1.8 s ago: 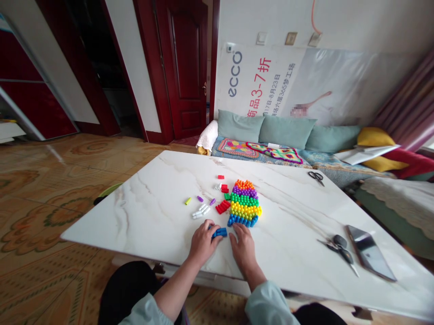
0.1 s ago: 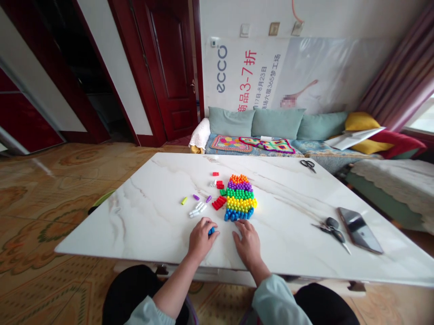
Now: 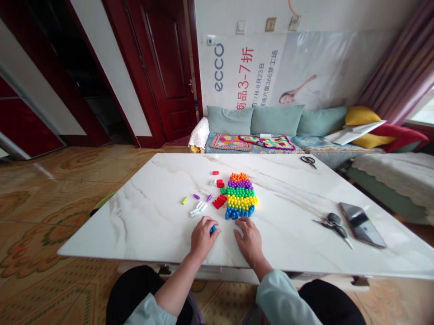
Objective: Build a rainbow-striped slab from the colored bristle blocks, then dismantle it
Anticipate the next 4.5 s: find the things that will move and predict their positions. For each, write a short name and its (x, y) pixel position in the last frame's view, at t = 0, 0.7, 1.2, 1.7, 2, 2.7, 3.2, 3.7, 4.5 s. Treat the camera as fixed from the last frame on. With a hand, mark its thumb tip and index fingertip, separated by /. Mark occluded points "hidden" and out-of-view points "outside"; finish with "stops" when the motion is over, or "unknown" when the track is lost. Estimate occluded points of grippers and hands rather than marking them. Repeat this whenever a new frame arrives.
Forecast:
bunch of blue blocks: (213, 229) (221, 219) (224, 219) (231, 225) (233, 222) (225, 220) (218, 213) (221, 214) (245, 216)
left hand: (217, 229)/(218, 224) (227, 219)/(224, 214) (230, 223)/(228, 222) (241, 230)/(237, 228) (240, 228)/(239, 226) (235, 223)/(233, 219) (216, 207)/(221, 208) (223, 214)/(223, 212) (238, 227)/(238, 219)
right hand: (238, 230)/(235, 223) (237, 231)/(234, 227) (239, 221)/(238, 221) (242, 225)/(236, 220) (251, 218)/(249, 218) (250, 221)/(249, 219) (250, 223)/(251, 226) (243, 227)/(240, 227) (249, 218)/(249, 215)

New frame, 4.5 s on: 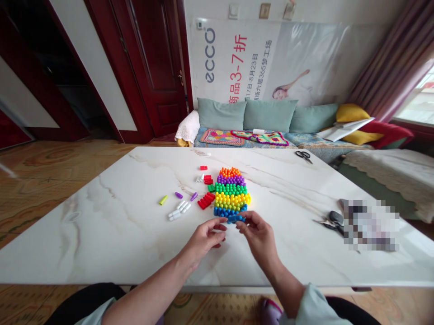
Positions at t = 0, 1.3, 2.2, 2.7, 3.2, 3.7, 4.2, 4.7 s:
left hand: (226, 233)/(227, 222) (228, 234)/(230, 226) (227, 216)/(217, 198) (227, 215)/(216, 201) (202, 201)/(205, 195) (207, 196)/(214, 187) (208, 194)/(206, 192) (211, 200)/(216, 195)
right hand: (240, 221)/(240, 217) (241, 227)/(242, 229) (238, 221)/(246, 206) (242, 221)/(250, 211) (232, 236)/(230, 226) (231, 237)/(230, 229) stops

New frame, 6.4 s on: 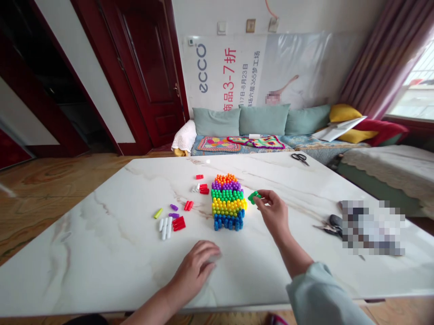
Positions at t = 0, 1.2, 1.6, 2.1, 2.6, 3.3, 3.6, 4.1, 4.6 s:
bunch of green blocks: (254, 197) (238, 196) hidden hidden hidden hidden hidden hidden hidden
lime green block: (158, 213) (158, 213) (169, 213) (185, 212) (190, 213) stops
purple block: (174, 207) (174, 207) (174, 207) (191, 208) (199, 214) stops
small cluster of white blocks: (195, 188) (195, 188) (195, 188) (195, 188) (189, 195) (180, 207) (179, 210) (176, 212) (173, 216)
bunch of red blocks: (204, 189) (204, 189) (204, 189) (204, 189) (205, 191) (187, 206) (188, 208) (189, 205) (194, 220)
left hand: (215, 261)/(223, 254) (212, 257)/(220, 257) (180, 217)/(173, 203) (194, 208)/(195, 197) (208, 181)/(209, 176) (181, 203)/(189, 201) (177, 214)/(193, 203) (190, 211)/(195, 206) (194, 211)/(199, 214)
right hand: (254, 198)/(256, 195) (242, 207)/(241, 206) (208, 265)/(202, 267) (205, 274)/(198, 270) (209, 287)/(202, 271) (210, 280)/(204, 276) (210, 278)/(204, 276) (209, 277)/(202, 273) (213, 245)/(213, 232)

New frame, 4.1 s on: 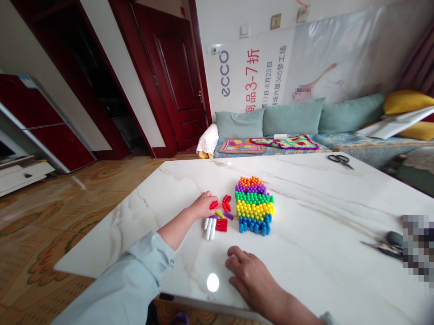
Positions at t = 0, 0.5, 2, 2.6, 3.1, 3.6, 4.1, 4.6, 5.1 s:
bunch of red blocks: (214, 205) (220, 220) (229, 229) (238, 240) (239, 243) (237, 241) (239, 245) (237, 242) (240, 239)
left hand: (214, 211)/(219, 206) (220, 211)/(225, 214) (235, 231)/(235, 228) (242, 243)/(244, 239) (243, 244)/(247, 242) (242, 243)/(244, 240) (243, 247)/(247, 241) (241, 244)/(244, 240) (244, 242)/(241, 236)
right hand: (235, 277)/(228, 272) (239, 246)/(239, 234) (253, 248)/(249, 245) (253, 243)/(250, 242) (253, 240)/(250, 241) (251, 247)/(245, 244) (254, 241)/(245, 236) (251, 245)/(242, 241) (243, 244)/(242, 240)

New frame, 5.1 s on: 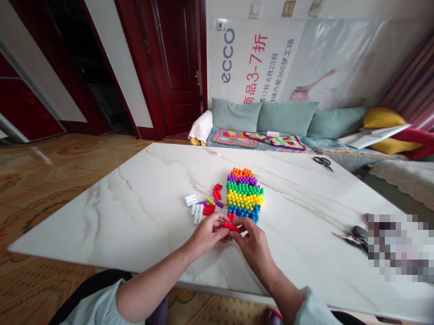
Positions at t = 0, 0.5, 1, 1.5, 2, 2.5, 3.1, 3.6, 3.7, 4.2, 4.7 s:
bunch of red blocks: (231, 227) (246, 224) (242, 224) (240, 220) (240, 220) (240, 220) hidden hidden hidden hidden hidden
small bunch of red blocks: (217, 195) (217, 195) (217, 195) (217, 195) (217, 195) (217, 190) (228, 223) (244, 230) (251, 232) (252, 221) (252, 221)
left hand: (235, 229)/(231, 223) (207, 208)/(211, 208) (195, 197)/(196, 196) (211, 221)/(218, 208) (206, 218)/(215, 214) (222, 195)/(217, 189) (225, 218)/(220, 219) (231, 237)/(230, 237) (227, 232)/(225, 230) (199, 200)/(196, 199) (202, 216)/(208, 209)
right hand: (232, 231)/(232, 227) (248, 225)/(243, 224) (248, 233)/(245, 236) (243, 234)/(239, 234) (237, 241)/(235, 245) (236, 243)/(235, 244) (230, 235)/(231, 230) (246, 234)/(245, 233) (255, 234)/(250, 232) (256, 230)/(258, 234) (252, 236)/(246, 229)

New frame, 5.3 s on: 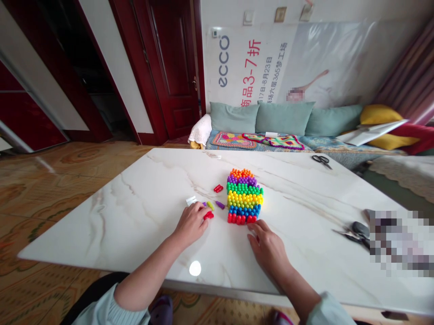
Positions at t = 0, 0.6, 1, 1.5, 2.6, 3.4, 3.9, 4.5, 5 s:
row of red blocks: (208, 216) (221, 221) (230, 223) (233, 222) stops
small bunch of red blocks: (218, 189) (218, 189) (218, 189) (218, 189) (232, 227) (253, 225) (251, 222) (247, 224) (243, 223)
left hand: (207, 218)/(213, 212) (222, 221)/(224, 224) (226, 227)/(233, 221) (211, 210)/(212, 205) (232, 231)/(236, 229) (216, 230)/(221, 228) (224, 231)/(227, 224) (210, 213)/(217, 206) (205, 201)/(212, 196)
right hand: (254, 235)/(247, 228) (249, 238)/(243, 237) (240, 235)/(236, 224) (266, 218)/(263, 219) (247, 234)/(244, 222) (258, 232)/(254, 226) (254, 228)/(253, 226) (255, 227)/(253, 225) (250, 229)/(247, 229)

